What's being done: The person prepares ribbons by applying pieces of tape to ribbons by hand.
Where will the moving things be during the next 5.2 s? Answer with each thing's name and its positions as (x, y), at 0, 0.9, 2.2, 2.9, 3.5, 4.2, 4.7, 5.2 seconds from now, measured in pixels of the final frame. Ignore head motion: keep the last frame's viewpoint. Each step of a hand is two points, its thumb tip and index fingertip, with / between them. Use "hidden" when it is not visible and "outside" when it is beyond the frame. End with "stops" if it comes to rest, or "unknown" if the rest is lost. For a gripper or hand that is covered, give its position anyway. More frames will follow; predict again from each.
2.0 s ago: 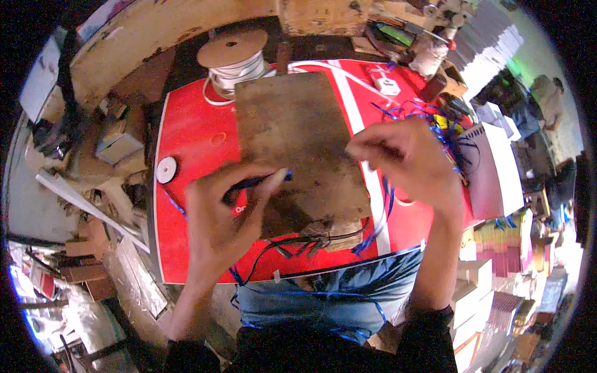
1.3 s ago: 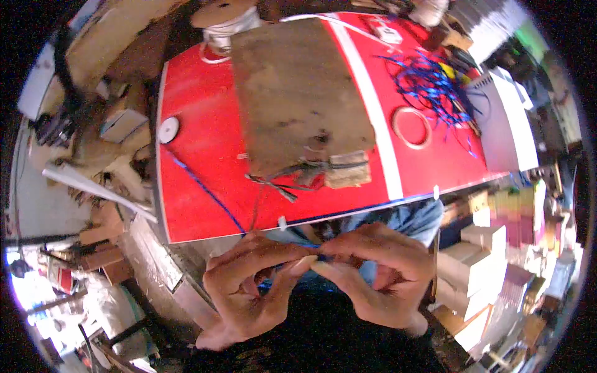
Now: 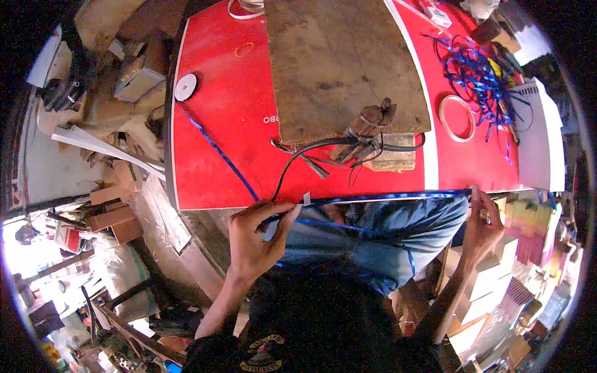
long blue satin ribbon: (373, 198) (380, 81) (209, 179) (379, 246) (390, 200) (372, 244) (385, 94) (358, 60)
left hand: (292, 215)/(292, 206) (355, 86)/(348, 76) (296, 131)/(297, 106) (365, 261)/(370, 249) (291, 215)/(291, 208) (349, 248)/(357, 231) (355, 103)/(352, 89) (342, 62)/(335, 60)
right hand: (476, 196)/(482, 189) (406, 78)/(404, 69) unknown

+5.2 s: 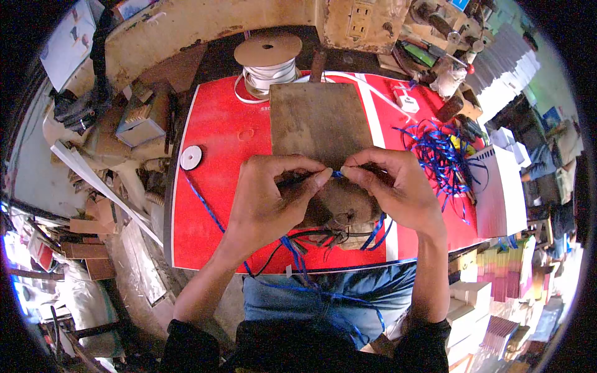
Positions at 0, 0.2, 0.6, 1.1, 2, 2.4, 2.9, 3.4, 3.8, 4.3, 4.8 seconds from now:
long blue satin ribbon: (337, 173) (334, 162) (301, 154) (297, 274) (321, 333) (235, 318) (210, 316) (322, 322) (372, 272) (351, 269) (348, 289)
left hand: (326, 178)/(321, 173) (319, 163)/(316, 157) (311, 152)/(309, 145) (328, 275)/(327, 257) (91, 280)/(85, 275) (74, 289)/(70, 284) (87, 343)/(86, 344) (334, 331)/(339, 313) (290, 283)/(288, 278) (274, 279)/(275, 273) (306, 299)/(311, 291)
right hand: (350, 172)/(348, 170) (349, 164)/(346, 159) (370, 143)/(366, 140) (349, 291)/(361, 259) (530, 239)/(530, 228) (512, 257)/(514, 246) (468, 271)/(465, 267) (336, 322)/(343, 314) (435, 258)/(434, 260) (432, 257)/(433, 251) (387, 293)/(397, 276)

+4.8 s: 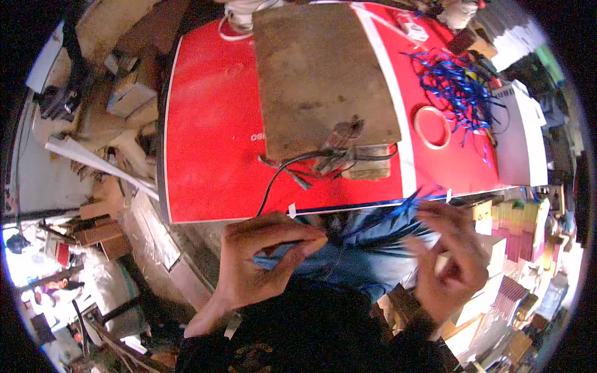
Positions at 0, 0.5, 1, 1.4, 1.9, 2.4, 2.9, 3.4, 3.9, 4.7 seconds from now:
long blue satin ribbon: (359, 228) (358, 147) (339, 94) (332, 84) (217, 183) (338, 256) (384, 206) (365, 206) (360, 238) (337, 97)
left hand: (308, 243)/(313, 233) (321, 156)/(322, 139) (322, 96)/(315, 95) (316, 85)/(309, 82) (264, 151)/(257, 144) (347, 255)/(351, 244) (279, 223)/(278, 218) (277, 221)/(277, 212) (327, 242)/(335, 236) (319, 102)/(313, 96)
right hand: (408, 234)/(421, 211) (376, 150)/(377, 132) (355, 92)/(355, 92) (347, 81)/(349, 84) (483, 37)/(486, 30) (366, 257)/(375, 242) (454, 199)/(458, 198) (453, 196)/(458, 190) (370, 241)/(371, 216) (356, 96)/(351, 94)

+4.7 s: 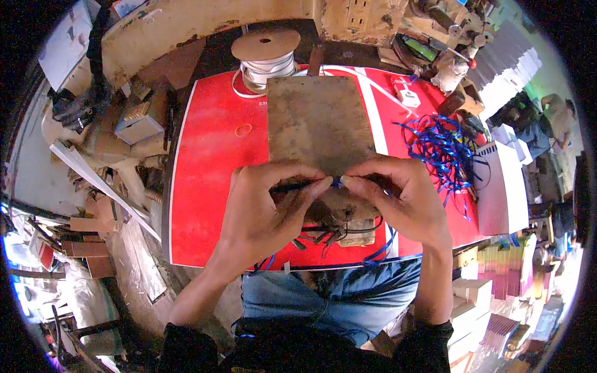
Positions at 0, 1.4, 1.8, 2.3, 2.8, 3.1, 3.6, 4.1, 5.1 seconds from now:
long blue satin ribbon: (337, 183) (329, 309) (370, 270) (350, 266) (356, 321) (360, 258) (338, 178) (334, 159) (213, 334)
left hand: (322, 187)/(317, 180) (329, 306)/(332, 294) (284, 284)/(282, 277) (272, 275)/(271, 269) (330, 332)/(338, 332) (332, 257)/(341, 243) (327, 180)/(319, 175) (320, 158)/(314, 150) (249, 360)/(227, 349)
right hand: (352, 183)/(348, 179) (366, 305)/(370, 298) (434, 254)/(438, 253) (432, 251)/(438, 245) (366, 324)/(380, 290) (377, 255)/(378, 241) (351, 177)/(351, 176) (346, 157)/(347, 157) (267, 365)/(281, 328)

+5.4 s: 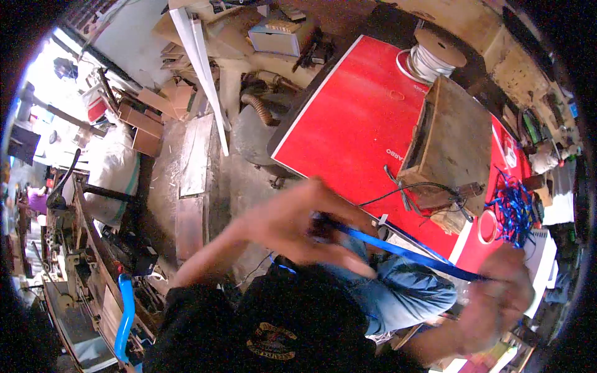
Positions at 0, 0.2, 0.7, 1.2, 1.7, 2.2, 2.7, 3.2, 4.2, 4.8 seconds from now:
long blue satin ribbon: (401, 252) (358, 232) (357, 279) (418, 271) (441, 261) (423, 249) (445, 252) (486, 193) (473, 157) (441, 200)
left hand: (350, 256)/(359, 230) (201, 180)/(213, 171) (114, 131)/(114, 123) (414, 282)/(428, 269) (384, 227)/(387, 225) (372, 219)/(376, 213) (422, 245)/(433, 238) (475, 187)/(482, 182) (466, 150)/(468, 146) (440, 207)/(448, 194)
right hand: (475, 290)/(489, 269) (551, 305)/(562, 290) (515, 304)/(514, 297) (420, 287)/(429, 280) (475, 286)/(474, 286) (472, 282)/(476, 280) (466, 265)/(480, 255) (490, 204)/(494, 198) (478, 166)/(478, 163) (547, 200)/(553, 193)

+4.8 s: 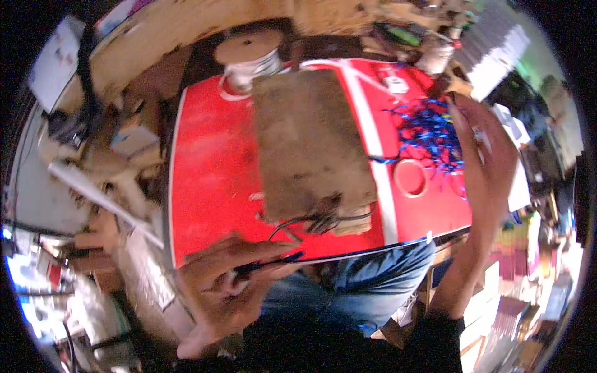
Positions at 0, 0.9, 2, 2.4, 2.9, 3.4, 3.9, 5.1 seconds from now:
long blue satin ribbon: (275, 262) (371, 254) (342, 273) (330, 179) (319, 155) (246, 207) (313, 306) (353, 254)
left hand: (283, 265)/(279, 251) (276, 273)/(274, 268) (321, 283)/(330, 268) (314, 189)/(309, 176) (305, 159)/(303, 151) (267, 190)/(269, 178) (330, 299)/(330, 290) (271, 271)/(273, 264)
right hand: (456, 118)/(460, 101) (435, 237)/(436, 236) (347, 285)/(349, 268) (345, 179)/(345, 171) (333, 156)/(332, 153) (439, 92)/(434, 87) (357, 310)/(359, 298) (431, 236)/(436, 233)

